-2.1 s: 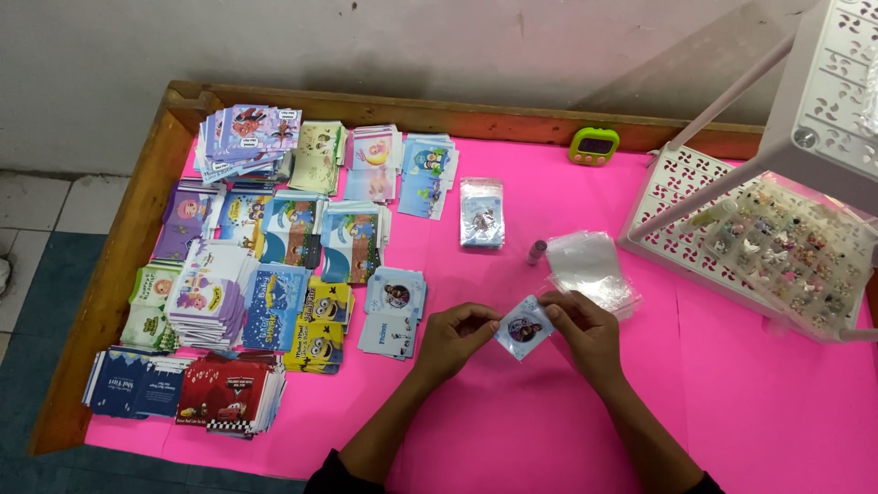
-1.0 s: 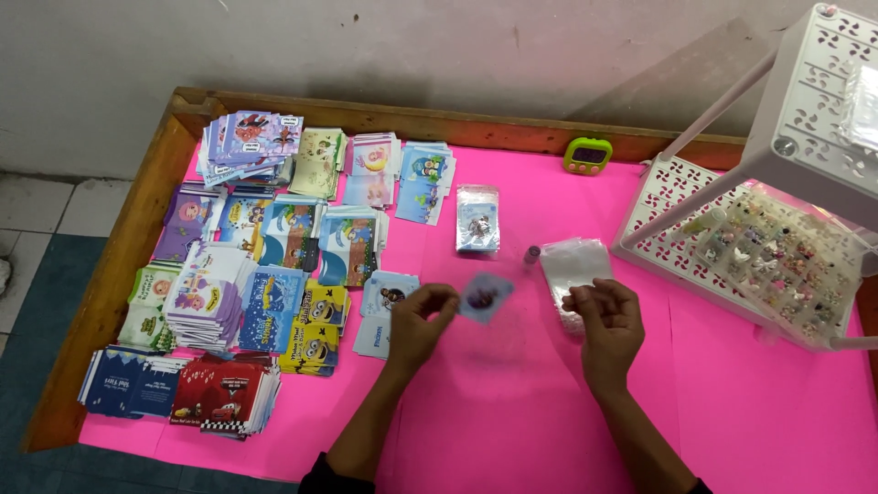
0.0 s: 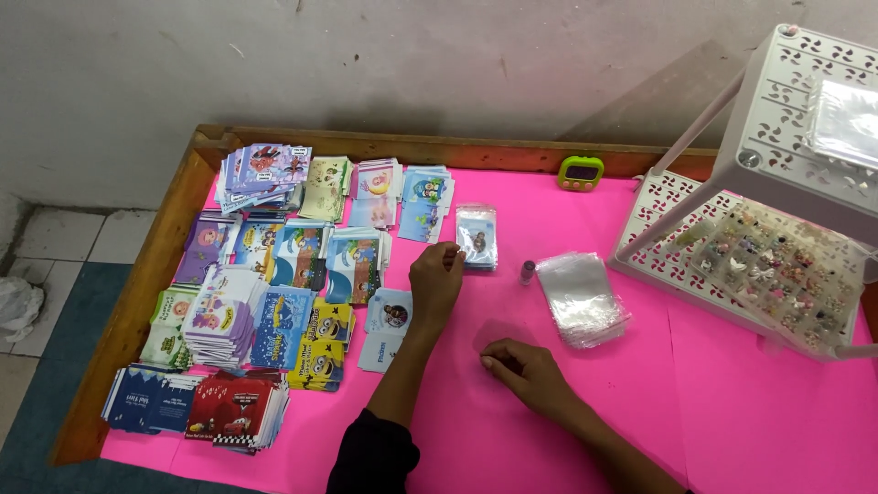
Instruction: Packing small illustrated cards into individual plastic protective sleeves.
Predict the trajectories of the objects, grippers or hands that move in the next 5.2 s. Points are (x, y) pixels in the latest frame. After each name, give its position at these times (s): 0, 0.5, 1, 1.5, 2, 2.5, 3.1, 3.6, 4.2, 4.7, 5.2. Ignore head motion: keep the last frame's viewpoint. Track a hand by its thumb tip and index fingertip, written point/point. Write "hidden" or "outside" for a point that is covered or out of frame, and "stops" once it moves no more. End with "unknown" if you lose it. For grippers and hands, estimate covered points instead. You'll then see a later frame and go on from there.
blue Frozen card with white back and flaps: (386, 329) (386, 329) (386, 329) (386, 329) (386, 329) (386, 329) (375, 319) (373, 316) (467, 329) (477, 349) (474, 325)
small purple glue stick: (527, 270) (527, 270) (527, 270) (527, 270) (527, 270) (527, 270) (527, 270) (527, 270) (527, 270) (527, 270) (529, 312)
left hand: (462, 255)/(459, 247) (486, 262)/(480, 244) (481, 272)/(486, 266) (481, 271)/(493, 263) (480, 272)/(493, 262) (443, 324)/(411, 308) (423, 317)/(406, 306) (416, 320)/(408, 315) (451, 306)/(456, 298) (473, 315)/(481, 296) (491, 362)/(509, 333)
right hand: (487, 362)/(483, 360) (489, 360)/(483, 359) (488, 360)/(484, 358) (488, 360)/(483, 359) (486, 361)/(481, 358) (486, 361)/(483, 360) (487, 360)/(484, 358) (487, 361)/(485, 357) (505, 351)/(507, 343) (522, 287)/(554, 254) (521, 316)/(522, 305)

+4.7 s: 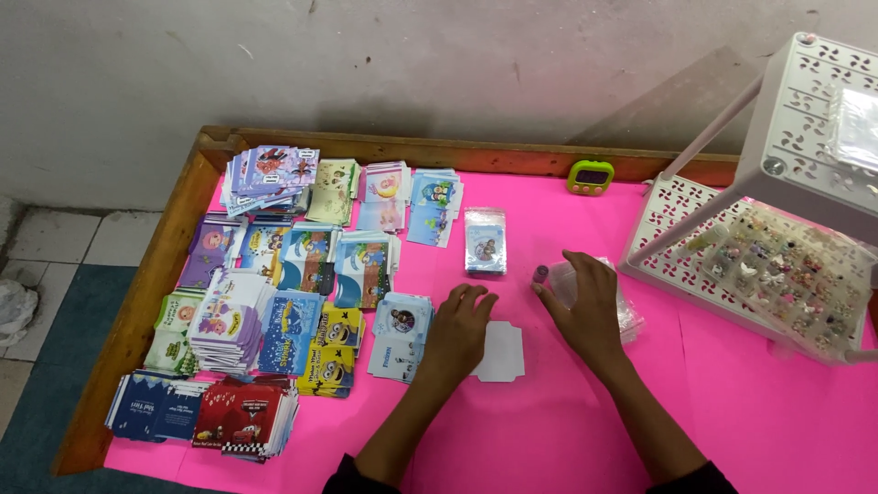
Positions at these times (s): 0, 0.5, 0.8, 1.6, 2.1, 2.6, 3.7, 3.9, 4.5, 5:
blue Frozen card with white back and flaps: (495, 351) (490, 326) (488, 311) (486, 310) (485, 313) (473, 318) stops
small purple glue stick: (539, 276) (542, 313) (537, 337) (522, 374) (521, 375) (520, 327) (529, 359) (523, 371) (533, 344) (523, 327)
left hand: (484, 316)/(492, 297) (502, 364)/(521, 335) (497, 349)/(507, 330) (494, 349)/(504, 332) (493, 350)/(504, 332) (494, 349)/(504, 338) (492, 349)/(495, 326) stops
right hand: (535, 288)/(567, 255) (536, 318)/(536, 307) (534, 347)/(531, 316) (509, 378)/(514, 370) (510, 379)/(511, 371) (508, 327)/(517, 322) (518, 361)/(526, 354) (511, 377)/(516, 368) (520, 347)/(529, 339) (512, 328)/(520, 322)

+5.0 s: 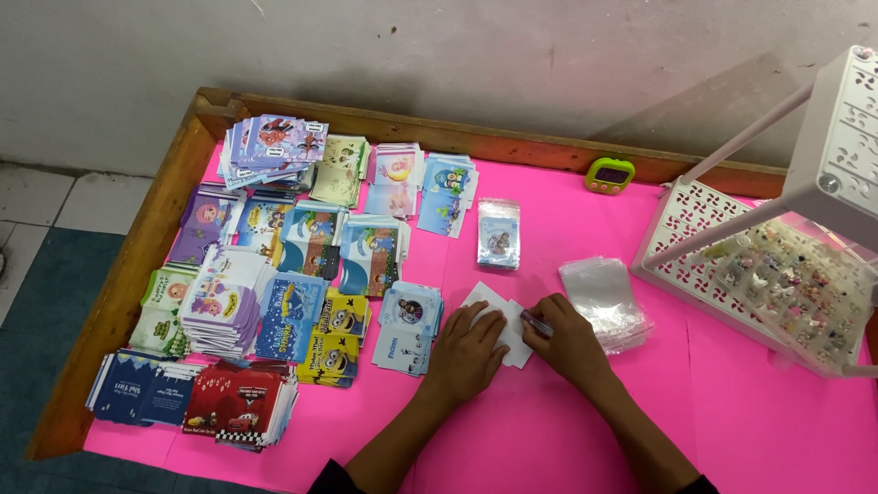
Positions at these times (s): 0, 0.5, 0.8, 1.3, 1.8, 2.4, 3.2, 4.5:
small purple glue stick: (536, 324) (531, 322) (536, 361) (530, 368) (525, 314) (535, 324) (527, 378) (544, 341)
right hand: (524, 324)/(533, 319) (520, 321)/(528, 317) (527, 361)/(536, 359) (520, 372)/(526, 363) (512, 312)/(521, 308) (521, 324)/(529, 319) (513, 378)/(519, 368) (533, 343)/(543, 338)

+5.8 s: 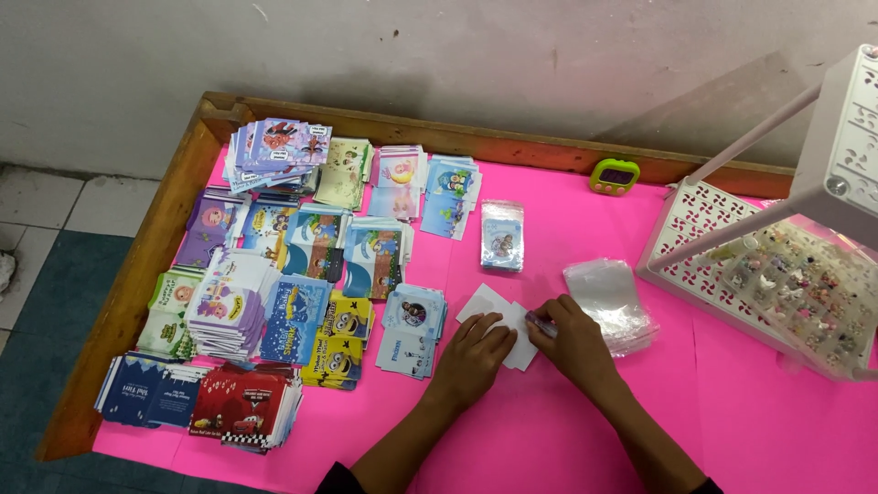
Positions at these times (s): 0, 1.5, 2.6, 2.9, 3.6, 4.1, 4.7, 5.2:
small purple glue stick: (540, 324) (539, 326) (537, 370) (555, 346) (526, 315) (524, 314) (539, 376) (541, 363)
right hand: (527, 324)/(537, 319) (525, 325)/(535, 320) (528, 367)/(534, 364) (543, 348)/(552, 341) (516, 315)/(525, 311) (513, 314)/(523, 309) (523, 382)/(529, 372) (527, 366)/(537, 360)

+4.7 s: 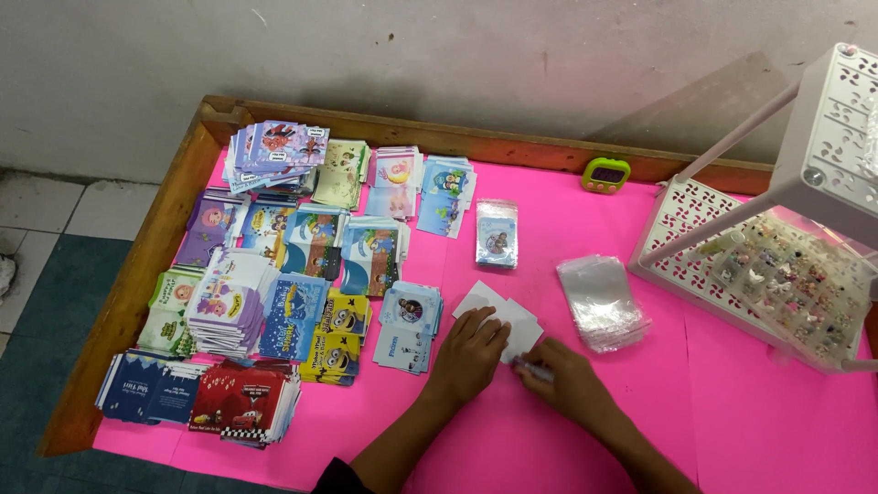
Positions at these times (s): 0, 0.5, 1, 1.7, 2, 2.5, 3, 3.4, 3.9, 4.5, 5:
small purple glue stick: (534, 369) (536, 356) (525, 320) (542, 335) (531, 369) (538, 345) (527, 317) (522, 314) (528, 377) (539, 334) (526, 316)
right hand: (518, 376)/(524, 366) (523, 360)/(532, 354) (516, 324)/(526, 318) (530, 336)/(545, 336) (517, 374)/(524, 366) (527, 345)/(537, 343) (516, 321)/(527, 316) (512, 318)/(520, 311) (513, 378)/(521, 370) (526, 336)/(539, 329) (514, 318)/(524, 312)

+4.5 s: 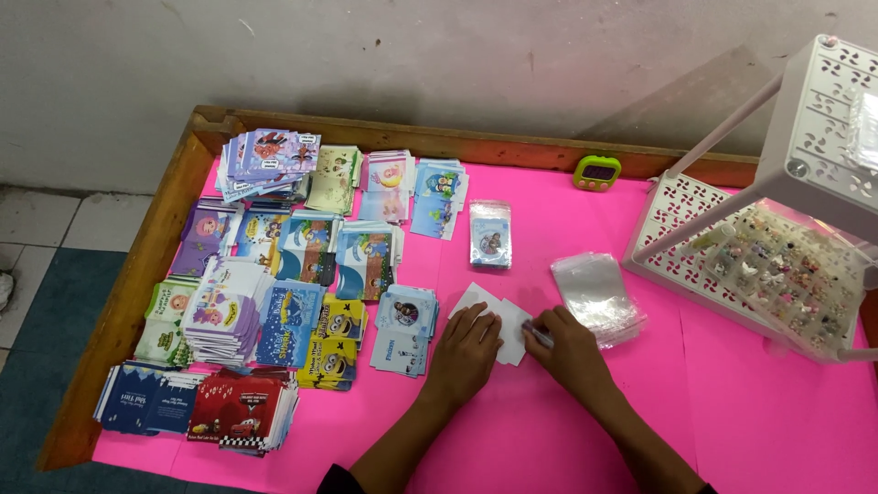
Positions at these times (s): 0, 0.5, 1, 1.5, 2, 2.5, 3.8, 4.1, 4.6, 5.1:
blue Frozen card with white back and flaps: (492, 320) (494, 319) (495, 321) (498, 321) (507, 334) stops
small purple glue stick: (536, 333) (523, 316) (538, 330) (534, 355) (555, 322) (550, 270) stops
left hand: (500, 340)/(499, 321) (500, 338)/(500, 318) (501, 339)/(498, 319) (497, 338)/(500, 317) (487, 357)/(515, 331) (519, 391)/(508, 329) (486, 371)/(508, 330) stops
right hand: (523, 336)/(535, 329) (510, 318)/(521, 312) (525, 332)/(537, 326) (523, 356)/(535, 352) (545, 326)/(540, 316) (542, 278)/(553, 258) (497, 371)/(510, 386) (521, 376)/(531, 386) stops

